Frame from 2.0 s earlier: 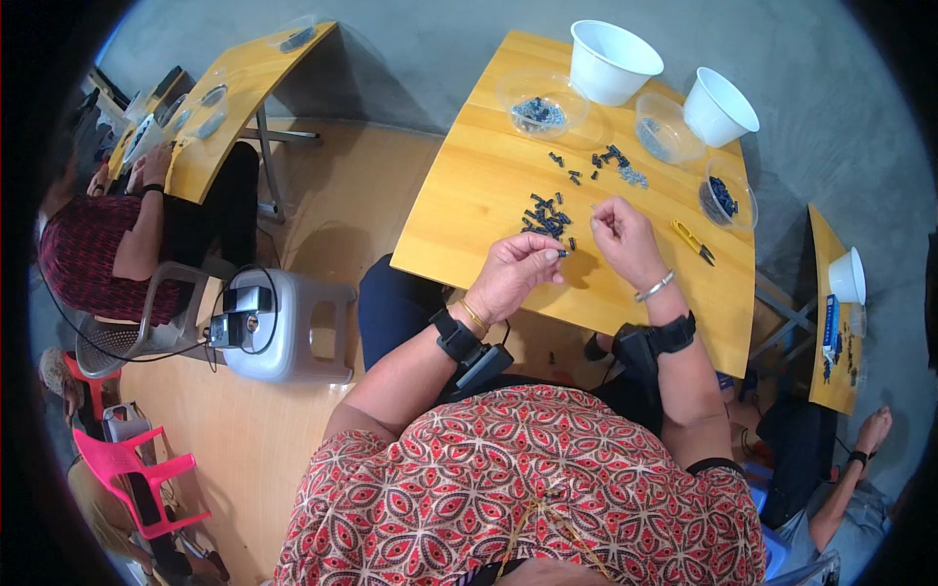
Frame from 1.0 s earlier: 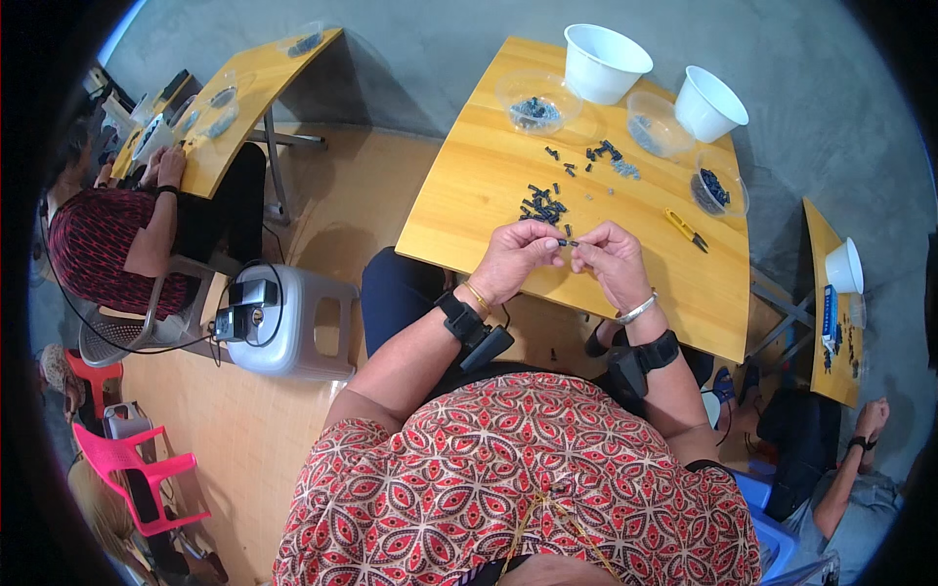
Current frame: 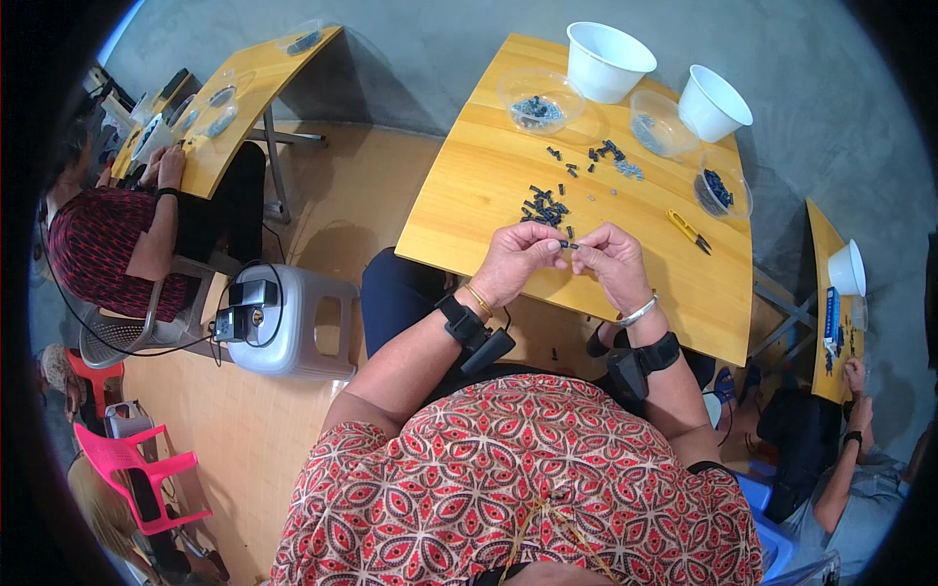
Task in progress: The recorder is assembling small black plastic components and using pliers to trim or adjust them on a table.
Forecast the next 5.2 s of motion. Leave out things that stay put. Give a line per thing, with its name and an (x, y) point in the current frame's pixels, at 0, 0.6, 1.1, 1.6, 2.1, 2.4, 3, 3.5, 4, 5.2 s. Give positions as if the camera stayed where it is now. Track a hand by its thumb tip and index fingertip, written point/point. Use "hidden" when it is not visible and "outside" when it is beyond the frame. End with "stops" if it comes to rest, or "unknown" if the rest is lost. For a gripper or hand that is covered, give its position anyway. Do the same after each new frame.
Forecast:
small black plastic component: (566, 245) (563, 252) (566, 246) (571, 250) (586, 270) (586, 272) (587, 262) (588, 253) (599, 253) (585, 259)
left hand: (552, 246)/(559, 242) (552, 253)/(559, 251) (553, 249)/(560, 245) (562, 252)/(570, 240) (577, 276)/(575, 273) (575, 278)/(572, 279) (565, 281)/(562, 284) (583, 261)/(572, 268) (583, 251)/(585, 262) (575, 263)/(579, 270)
right hand: (577, 252)/(582, 250) (569, 259)/(573, 258) (591, 247)/(581, 243) (577, 263)/(578, 260) (595, 281)/(594, 277) (595, 234)/(587, 228) (571, 240)/(571, 245) (597, 266)/(601, 251) (607, 261)/(604, 254) (621, 254)/(620, 249)

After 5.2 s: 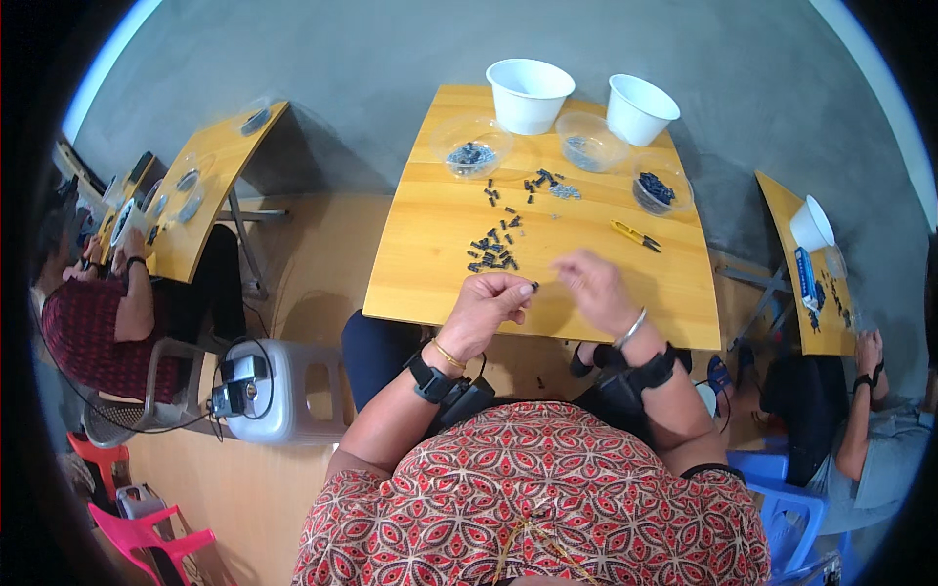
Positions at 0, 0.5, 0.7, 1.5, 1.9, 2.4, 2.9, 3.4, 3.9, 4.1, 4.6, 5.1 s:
yellow thread snips: (636, 236) (617, 239) (624, 245) (609, 305) (612, 289) (581, 305) (556, 307) (557, 307) (557, 310) (556, 309) (550, 300) (576, 275)
small black plastic component: (533, 286) (521, 271) (521, 269) (502, 270) (507, 267) (513, 269) (519, 274) (521, 278) stops
left hand: (525, 292)/(530, 297) (511, 276)/(517, 282) (510, 274)/(519, 276) (493, 284)/(501, 271) (498, 283)/(505, 263) (504, 287)/(511, 267) (512, 292)/(517, 272) (513, 294)/(519, 275) (518, 295)/(524, 278) (519, 296)/(525, 281) (512, 287)/(518, 276) (520, 285)/(527, 286)
right hand: (568, 273)/(567, 269) (619, 253)/(627, 242) (621, 251)/(630, 239) (613, 320)/(617, 295) (606, 303)/(615, 297) (570, 324)/(558, 287) (551, 325)/(539, 285) (556, 327)/(540, 284) (556, 321)/(540, 284) (557, 322)/(537, 278) (560, 316)/(538, 275) (571, 310)/(539, 274)

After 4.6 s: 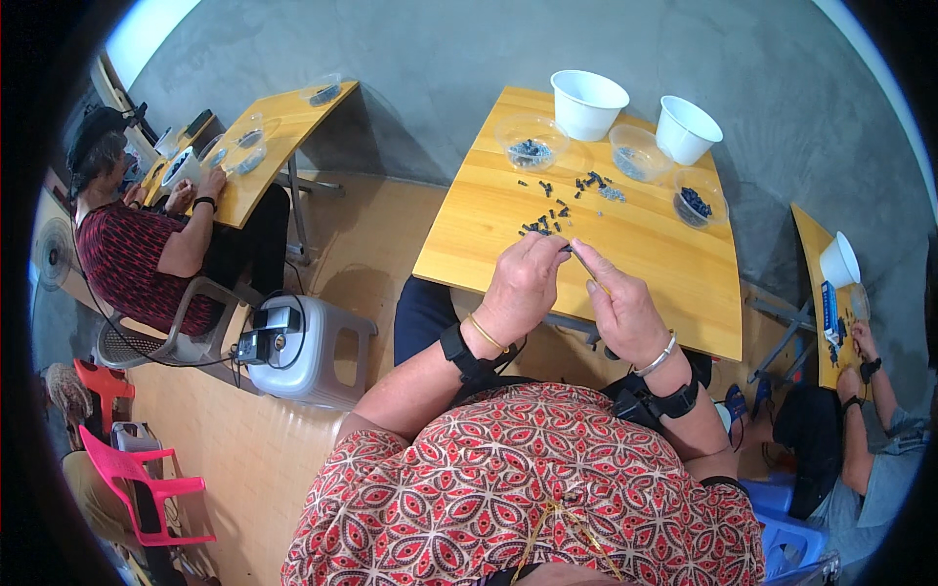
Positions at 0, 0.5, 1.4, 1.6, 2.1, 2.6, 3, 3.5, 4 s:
yellow thread snips: (589, 270) (613, 260) (638, 250) stops
small black plastic component: (566, 249) (570, 256) (561, 250) (568, 254) (581, 278) (585, 290) hidden hidden hidden
left hand: (556, 258)/(562, 247) (562, 261)/(568, 264) (545, 256)/(555, 255) (553, 261)/(561, 261) (572, 277)/(575, 281) (575, 293)/(576, 289) (569, 279)/(565, 282) (567, 279)/(568, 278) (565, 277)/(571, 277)
right hand: (595, 287)/(580, 245) (606, 286)/(581, 249) (638, 255)/(641, 236) (609, 263)/(608, 252) (588, 283)/(590, 279) (591, 300)/(587, 289) (647, 249)/(645, 245) (614, 191)/(615, 191) (600, 191)/(606, 192)

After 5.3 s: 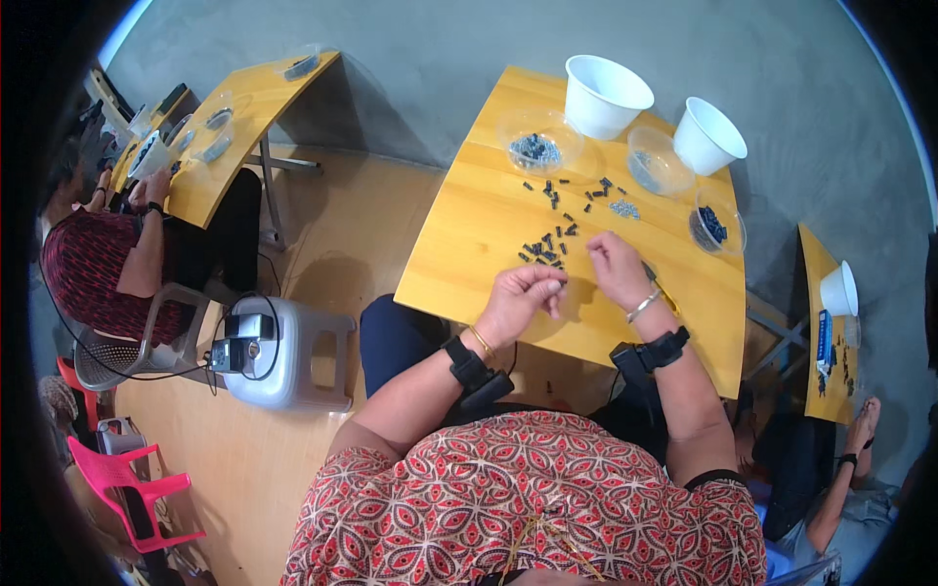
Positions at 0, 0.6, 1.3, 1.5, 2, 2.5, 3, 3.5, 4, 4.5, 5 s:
right hand: (593, 256)/(591, 253) (574, 277)/(574, 274) (573, 277)/(571, 272) (577, 278)/(575, 274) (582, 276)/(581, 271) (576, 280)/(577, 278) (574, 284)/(576, 283) (580, 297)/(581, 273) (572, 240)/(574, 235) (591, 258)/(591, 254) (582, 285)/(585, 282)

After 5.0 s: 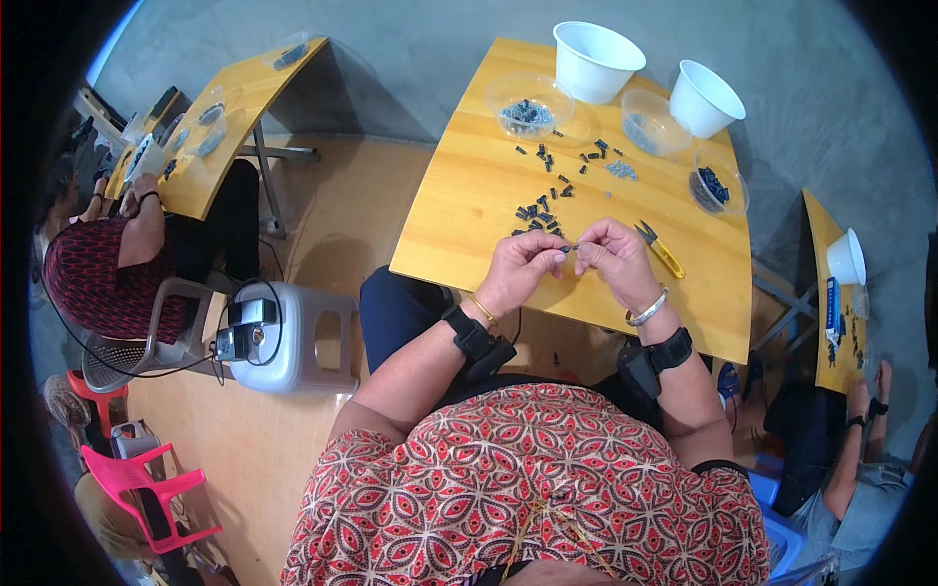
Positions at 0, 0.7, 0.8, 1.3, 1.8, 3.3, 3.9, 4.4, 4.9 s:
small black plastic component: (566, 249) (567, 251) (567, 251) (567, 251) (567, 252) (583, 251) (586, 271) (584, 263) (582, 254)
left hand: (559, 260)/(564, 252) (560, 261)/(565, 253) (560, 261)/(565, 254) (560, 260)/(564, 253) (562, 262)/(566, 255) (569, 263)/(575, 249) (579, 277)/(581, 273) (574, 285)/(571, 288) (568, 286)/(569, 289)
right hand: (578, 251)/(581, 247) (579, 247)/(582, 250) (579, 246)/(583, 249) (579, 250)/(582, 251) (578, 252)/(583, 252) (594, 262)/(592, 262) (595, 281)/(594, 276) (585, 240)/(576, 240) (583, 249)/(576, 252)

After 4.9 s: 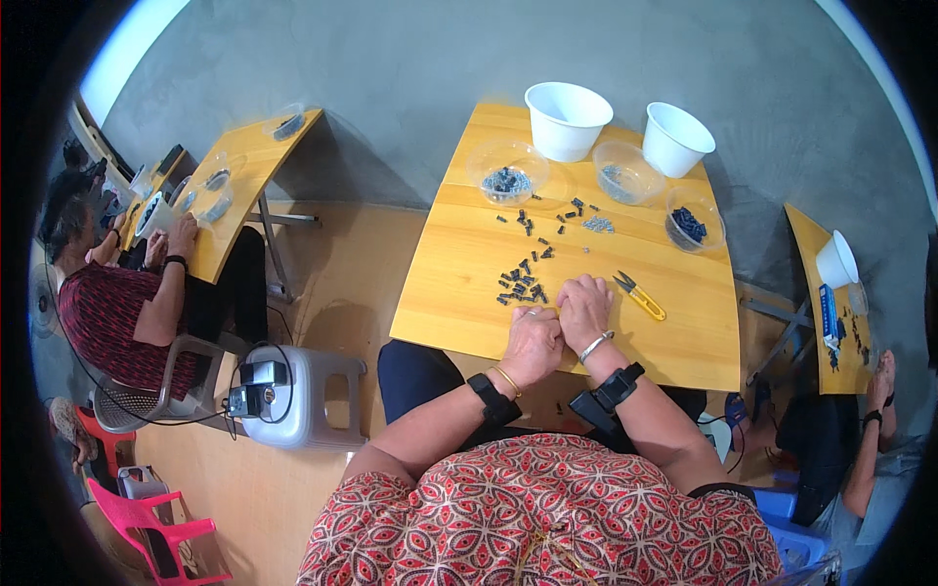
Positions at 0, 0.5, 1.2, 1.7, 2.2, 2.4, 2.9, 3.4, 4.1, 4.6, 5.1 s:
left hand: (558, 338)/(558, 341) (554, 301)/(558, 310) (559, 323)/(562, 322) (537, 316)/(539, 316) (539, 320)/(538, 317) (540, 319)/(539, 317) (540, 306)/(546, 301) (548, 321)/(554, 320) stops
right hand: (570, 302)/(564, 306) (571, 315)/(574, 303) (581, 319)/(578, 309) (648, 269)/(649, 264) (589, 218)/(587, 215) (577, 218)/(576, 216) (551, 302)/(547, 296) (596, 254)/(595, 247) (613, 213)/(611, 211) (622, 247)/(616, 246) (620, 225)/(620, 222)

